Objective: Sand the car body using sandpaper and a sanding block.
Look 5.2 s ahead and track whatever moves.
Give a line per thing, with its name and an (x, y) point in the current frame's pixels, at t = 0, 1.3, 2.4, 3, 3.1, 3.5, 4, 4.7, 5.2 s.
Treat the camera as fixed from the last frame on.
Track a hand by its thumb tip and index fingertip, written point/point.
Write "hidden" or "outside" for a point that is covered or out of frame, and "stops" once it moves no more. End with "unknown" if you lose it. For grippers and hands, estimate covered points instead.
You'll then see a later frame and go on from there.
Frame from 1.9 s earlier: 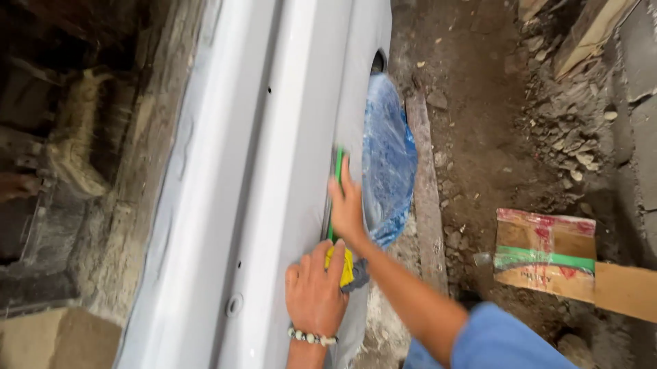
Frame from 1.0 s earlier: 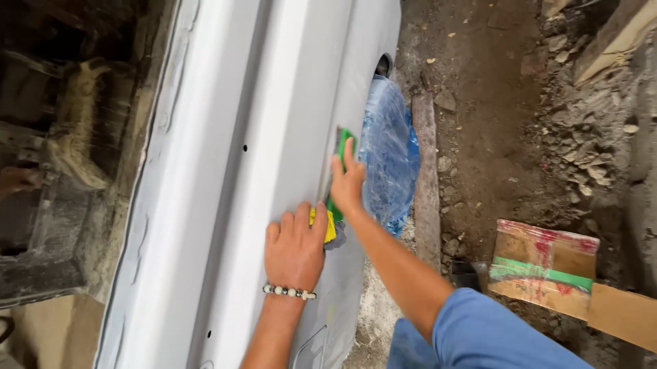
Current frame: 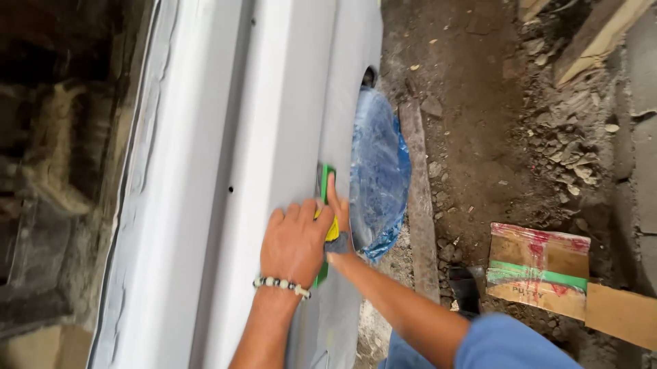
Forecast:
green sanding block with sandpaper: (325, 220) (317, 335) (322, 258) (312, 319) (313, 290) (311, 307) (314, 311) (317, 311) (331, 288)
yellow and grey rag: (332, 231) (281, 288) hidden (303, 237) (300, 239) (301, 264) (300, 281) hidden hidden
left hand: (314, 225)/(323, 210) (309, 318)/(307, 302) (298, 257)/(299, 242) (300, 240)/(302, 219) (301, 244)/(302, 223) (302, 277)/(299, 258) (306, 285)/(301, 271) (301, 272)/(303, 256) (314, 262)/(316, 252)
right hand: (320, 196)/(335, 168) (306, 316)/(318, 289) (308, 258)/(325, 229) (307, 271)/(325, 248) (307, 265)/(325, 239) (301, 292)/(319, 266) (307, 294)/(325, 270) (313, 287)/(330, 268) (322, 272)/(336, 251)

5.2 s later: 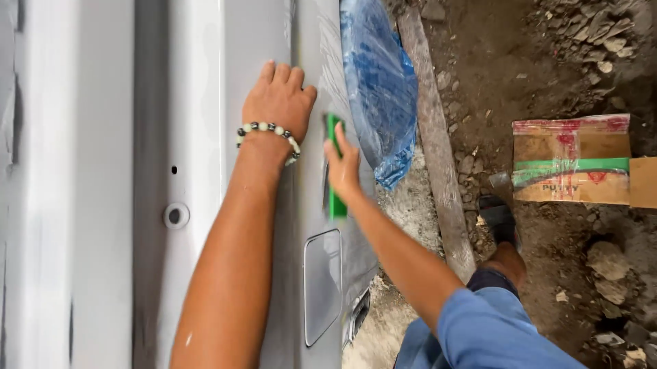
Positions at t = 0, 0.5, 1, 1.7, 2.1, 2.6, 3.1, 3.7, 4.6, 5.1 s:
green sanding block with sandpaper: (335, 167) (366, 194) (375, 201) (372, 211) (372, 222) (382, 243) (392, 226) (383, 246) (346, 215) (351, 208)
yellow and grey rag: hidden hidden (372, 238) (346, 226) hidden hidden hidden hidden (342, 282) (338, 281)
left hand: (302, 102)/(305, 96) (344, 210)/(335, 191) (374, 235)/(371, 210) (361, 243)/(354, 219) (344, 182)/(337, 158) (333, 165)/(325, 136) (356, 226)/(345, 214) (349, 188)/(336, 176) (348, 287)/(335, 267) (347, 286)/(333, 263)
right hand: (322, 149)/(334, 125) (366, 172)/(363, 161) (391, 180)/(363, 183) (372, 194)/(363, 183) (378, 199)/(365, 200) (381, 221)/(372, 218) (395, 204)/(382, 202) (381, 226)/(372, 218) (337, 202)/(347, 174) (333, 193)/(347, 170)

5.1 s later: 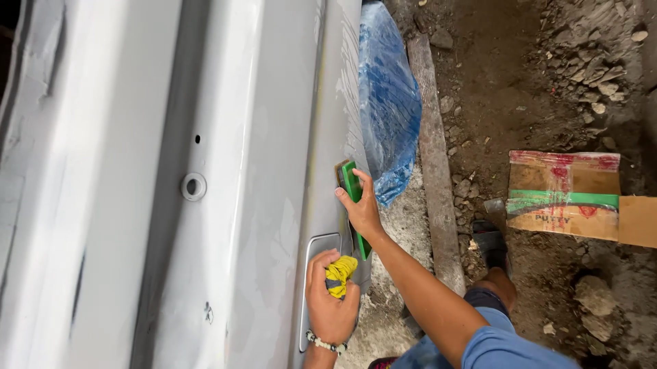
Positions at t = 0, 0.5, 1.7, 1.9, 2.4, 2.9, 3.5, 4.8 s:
green sanding block with sandpaper: (354, 208) (363, 213) (347, 212) (352, 187) (341, 189) (347, 182) (338, 160) (348, 220)
yellow and grey rag: (340, 276) (376, 271) (376, 286) (392, 324) (356, 242) hidden hidden hidden
left hand: (348, 282)/(337, 256) (384, 283)/(356, 240) (379, 288)/(368, 268) (394, 320)/(392, 306) (368, 238)/(362, 222) (352, 97)/(351, 95) (304, 136)/(299, 139) (349, 137)/(348, 132)
right hand: (339, 191)/(354, 170) (370, 185)/(362, 175) (340, 179)/(350, 163) (341, 166)/(353, 151) (334, 162)/(346, 147) (339, 140)/(355, 123) (324, 134)/(339, 124) (341, 180)/(355, 173)

